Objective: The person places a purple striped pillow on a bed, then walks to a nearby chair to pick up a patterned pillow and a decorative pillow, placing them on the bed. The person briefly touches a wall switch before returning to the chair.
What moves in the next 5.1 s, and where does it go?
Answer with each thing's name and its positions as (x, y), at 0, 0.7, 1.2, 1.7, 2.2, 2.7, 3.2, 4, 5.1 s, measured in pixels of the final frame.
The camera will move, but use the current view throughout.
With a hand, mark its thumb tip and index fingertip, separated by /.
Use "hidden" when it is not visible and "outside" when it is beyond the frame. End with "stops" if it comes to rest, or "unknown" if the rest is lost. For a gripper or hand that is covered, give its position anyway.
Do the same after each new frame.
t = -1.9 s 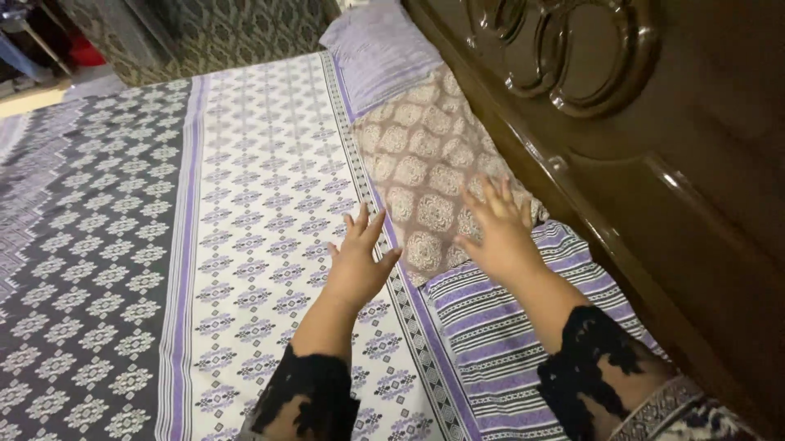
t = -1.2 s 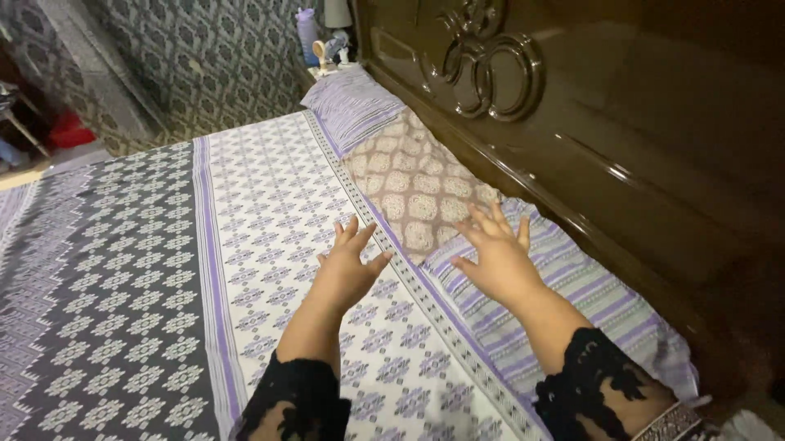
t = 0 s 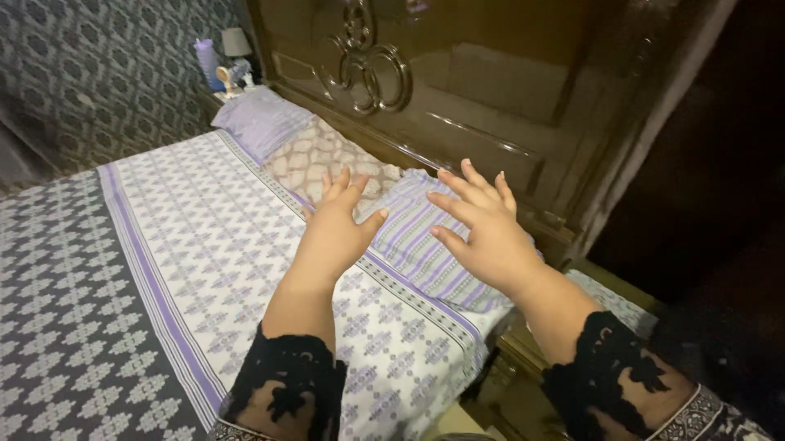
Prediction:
left hand: (386, 216)/(366, 176) (465, 248)/(446, 179) (574, 329)/(580, 236) outside unknown
right hand: (433, 237)/(428, 204) (508, 289)/(513, 240) (645, 414)/(702, 365) outside unknown

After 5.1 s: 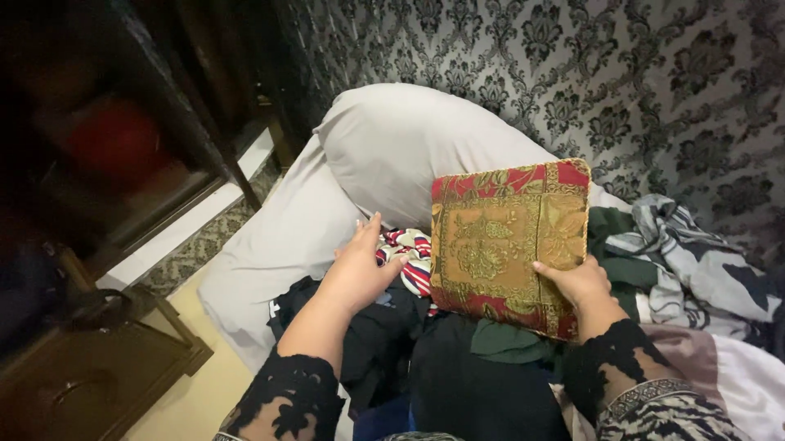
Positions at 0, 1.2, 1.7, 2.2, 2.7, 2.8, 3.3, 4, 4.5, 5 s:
red and gold embroidered cushion: (509, 247) (98, 282) outside outside outside outside outside outside outside outside
left hand: (405, 262)/(373, 215) (134, 304)/(51, 302) outside outside outside outside outside outside outside outside
right hand: (534, 268)/(593, 255) (195, 283)/(172, 254) outside outside outside outside outside outside outside outside

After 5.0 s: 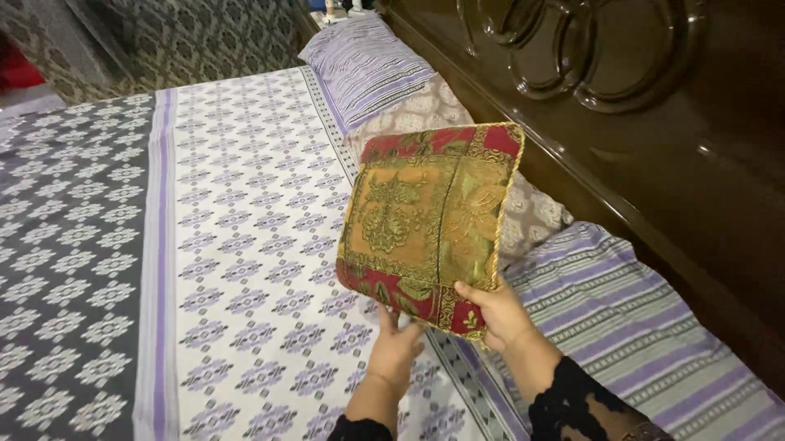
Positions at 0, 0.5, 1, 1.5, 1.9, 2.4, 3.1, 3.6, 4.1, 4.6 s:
red and gold embroidered cushion: (427, 225) (408, 190) (400, 190) (432, 194) stops
left hand: (424, 319)/(383, 297) (408, 261)/(351, 240) (416, 264)/(366, 236) (424, 322)/(396, 295) (401, 285)/(384, 253) (398, 341)/(376, 293) outside/(372, 381) outside unknown
right hand: (459, 284)/(459, 264) (436, 242)/(431, 239) (432, 247)/(452, 240) (440, 300)/(471, 274) (475, 278)/(467, 254) (524, 345)/(489, 302) outside unknown

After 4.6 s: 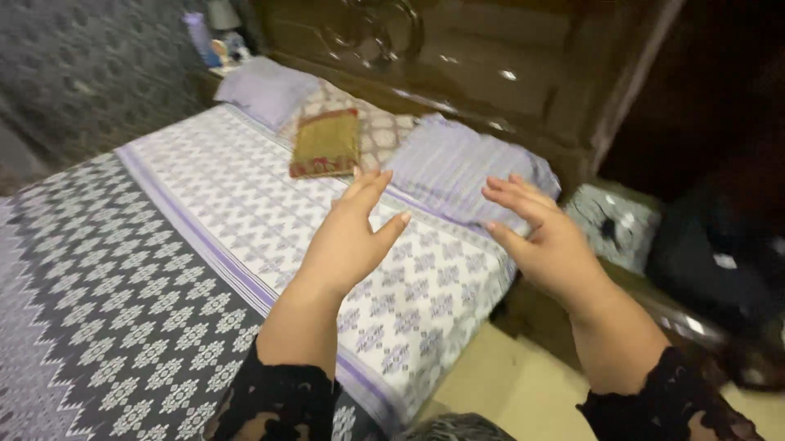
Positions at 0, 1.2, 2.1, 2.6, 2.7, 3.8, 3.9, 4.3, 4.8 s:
left hand: (406, 216)/(387, 170) outside unknown
right hand: (486, 232)/(483, 195) outside unknown

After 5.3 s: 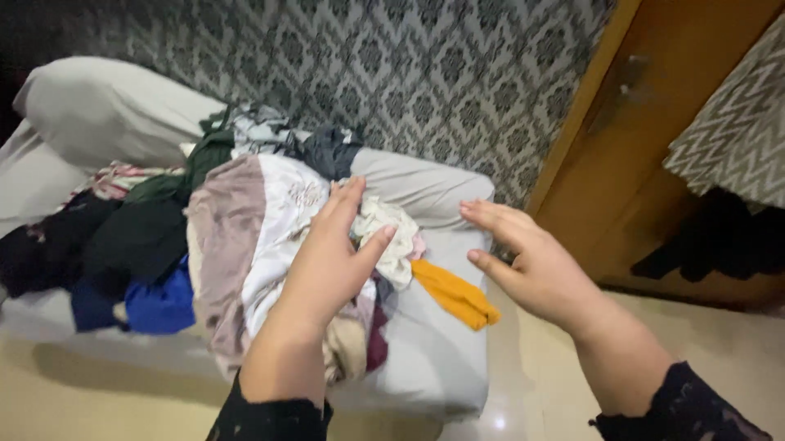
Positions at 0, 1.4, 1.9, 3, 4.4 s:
left hand: (388, 233)/(359, 182) (462, 118)/(453, 60) (449, 69)/(450, 3) (419, 124)/(411, 67) (366, 29)/outside
right hand: (474, 256)/(465, 214) (506, 131)/(508, 88) (487, 116)/(499, 51) (468, 134)/(507, 64) (415, 47)/(422, 6)

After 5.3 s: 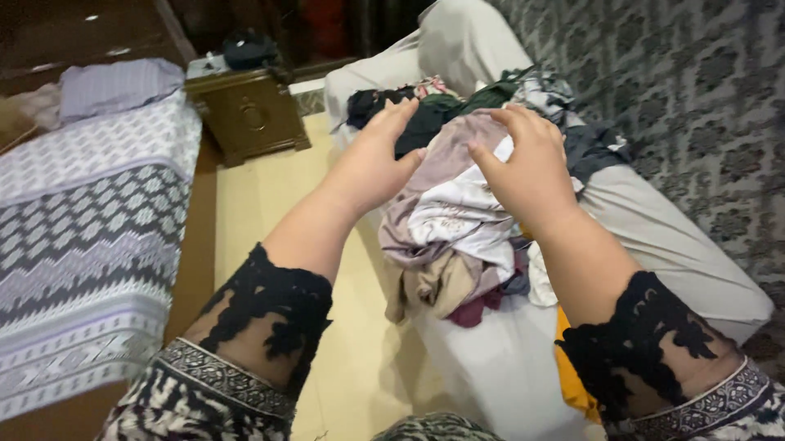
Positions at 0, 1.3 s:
left hand: (419, 154)/(412, 101) (352, 138)/(338, 112)
right hand: (474, 149)/(493, 115) (418, 144)/(434, 135)

